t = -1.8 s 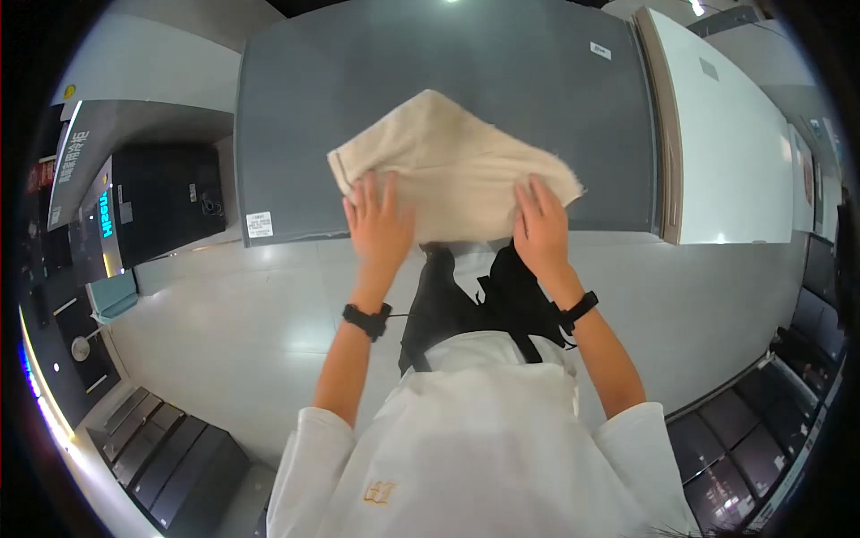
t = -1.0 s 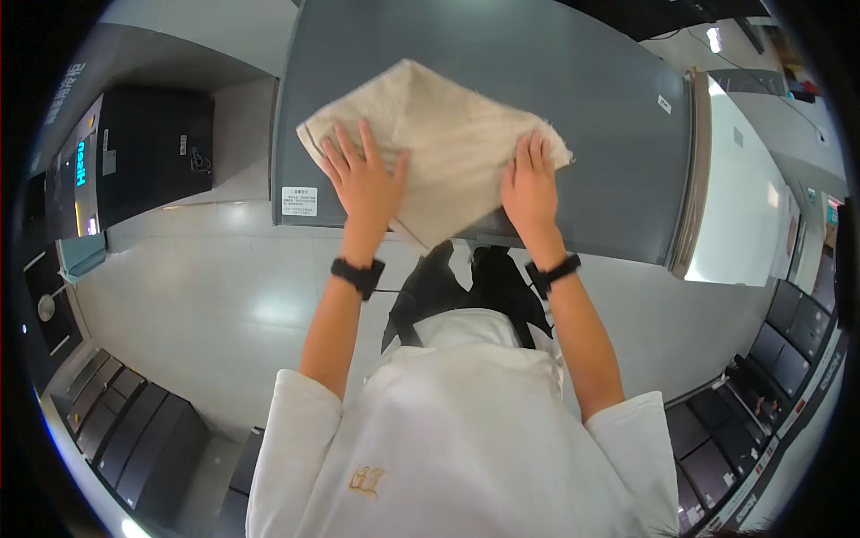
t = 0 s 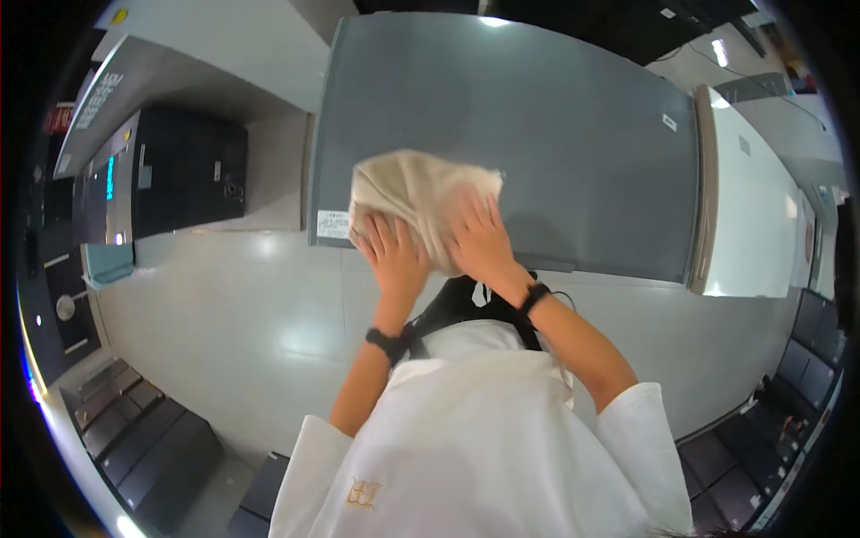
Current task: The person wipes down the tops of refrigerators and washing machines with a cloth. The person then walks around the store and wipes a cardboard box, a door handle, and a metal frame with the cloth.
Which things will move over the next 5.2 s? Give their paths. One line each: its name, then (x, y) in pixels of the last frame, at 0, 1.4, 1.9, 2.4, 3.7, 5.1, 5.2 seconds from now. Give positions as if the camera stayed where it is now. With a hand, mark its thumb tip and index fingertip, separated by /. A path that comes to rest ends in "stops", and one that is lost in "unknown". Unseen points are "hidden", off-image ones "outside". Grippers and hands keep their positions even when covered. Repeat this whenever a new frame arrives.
beige cleaning cloth: (419, 199) (451, 210) (562, 203) (569, 177) (440, 63) (563, 163) (580, 181)
left hand: (423, 242)/(394, 216) (434, 243)/(406, 213) (552, 213)/(532, 173) (567, 210)/(552, 175) (432, 79)/(390, 53) (561, 200)/(545, 147) (574, 218)/(563, 164)
right hand: (447, 242)/(446, 205) (474, 264)/(488, 221) (590, 235)/(608, 198) (580, 181)/(589, 139) (468, 70)/(477, 36) (587, 195)/(592, 156) (602, 223)/(608, 183)

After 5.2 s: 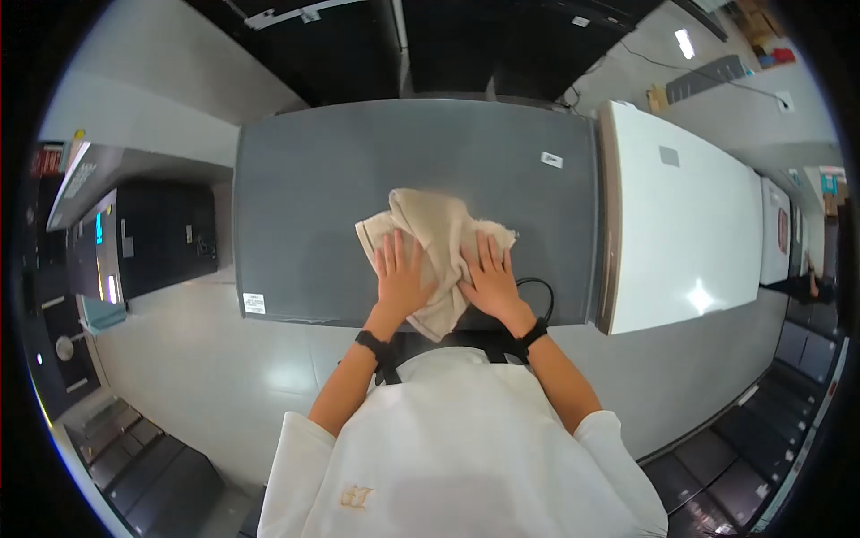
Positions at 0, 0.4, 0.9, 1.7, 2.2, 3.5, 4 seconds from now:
beige cleaning cloth: (435, 250) (514, 258) (516, 271) (399, 292) (327, 296) (239, 289) (196, 346)
left hand: (435, 283)/(415, 238) (495, 281)/(488, 236) (500, 301)/(504, 272) (387, 316)/(370, 295) (318, 311)/(295, 296) (255, 312)/(254, 304) (205, 353)/(207, 344)
right hand: (462, 285)/(465, 247) (539, 292)/(558, 263) (528, 319)/(536, 295) (443, 326)/(433, 305) (378, 334)/(361, 316) (253, 313)/(241, 300) (198, 358)/(198, 355)

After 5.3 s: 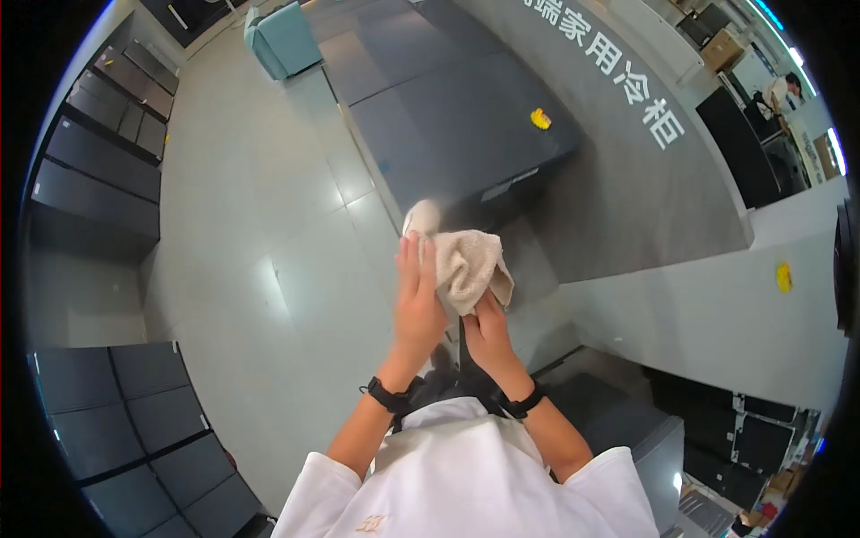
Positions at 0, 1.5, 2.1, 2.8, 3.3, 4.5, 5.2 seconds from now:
beige cleaning cloth: (465, 262) (462, 158) (471, 124) (472, 146) (469, 148) (411, 159) (400, 157)
left hand: (420, 283)/(429, 241) (432, 161)/(422, 154) (426, 155)/(412, 134) (444, 164)/(441, 143) (416, 155)/(418, 133) (409, 184)/(390, 163) (384, 179)/(382, 157)
right hand: (469, 313)/(467, 277) (503, 151)/(497, 141) (516, 113)/(508, 97) (498, 156)/(491, 131) (491, 171)/(483, 141) (421, 188)/(415, 159) (394, 196)/(413, 176)

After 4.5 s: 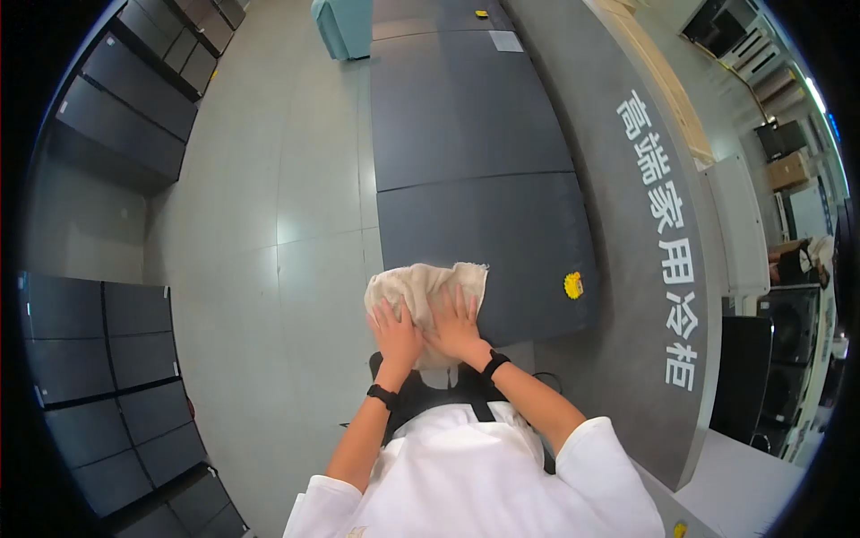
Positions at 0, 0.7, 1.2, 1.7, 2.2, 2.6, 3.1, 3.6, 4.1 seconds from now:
beige cleaning cloth: (425, 299) (414, 288) (412, 257) (409, 168) (395, 107) (391, 42) (382, 13) outside outside
left hand: (414, 327)/(401, 299) (390, 316)/(395, 289) (381, 272)/(390, 249) (376, 155)/(393, 142) (374, 103)/(387, 95) (374, 39)/(386, 30) (369, 11)/(377, 5) outside outside
right hand: (424, 335)/(429, 299) (397, 326)/(422, 309) (396, 279)/(430, 268) (394, 188)/(429, 188) (374, 125)/(395, 117) (377, 55)/(397, 47) (375, 23)/(388, 14) outside outside

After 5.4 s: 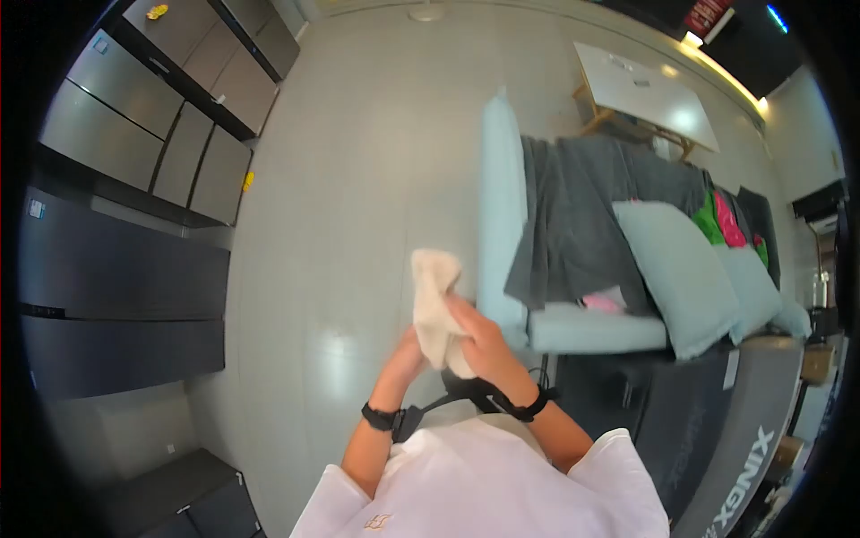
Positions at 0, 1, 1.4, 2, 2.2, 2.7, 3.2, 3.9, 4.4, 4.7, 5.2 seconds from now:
beige cleaning cloth: (438, 309) outside outside outside outside outside outside (739, 41) (769, 80) (784, 103) (803, 133)
left hand: (434, 319)/(445, 306) outside outside outside outside outside outside (738, 38)/(738, 39) (769, 78)/(770, 81) (784, 102)/(784, 105) (802, 131)/(802, 132)
right hand: (467, 336)/(441, 301) (442, 5)/(445, 5) outside outside outside outside outside (740, 43)/(743, 44) (770, 82)/(771, 82) (785, 105)/(786, 105) (804, 135)/(805, 136)

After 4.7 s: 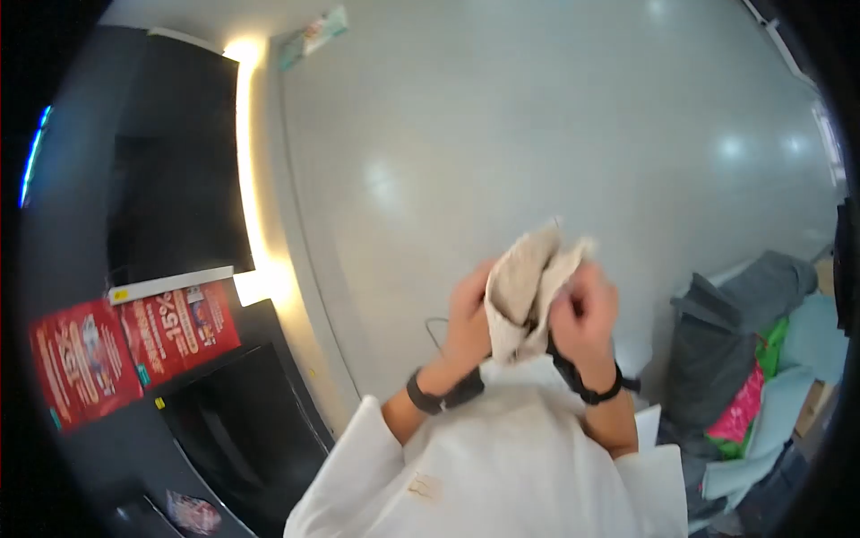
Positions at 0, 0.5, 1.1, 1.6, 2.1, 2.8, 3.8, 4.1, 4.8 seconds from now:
beige cleaning cloth: (529, 292) outside outside outside outside hidden hidden hidden hidden
left hand: (520, 292)/(516, 255) outside outside outside outside unknown
right hand: (548, 288)/(556, 283) outside outside outside outside unknown

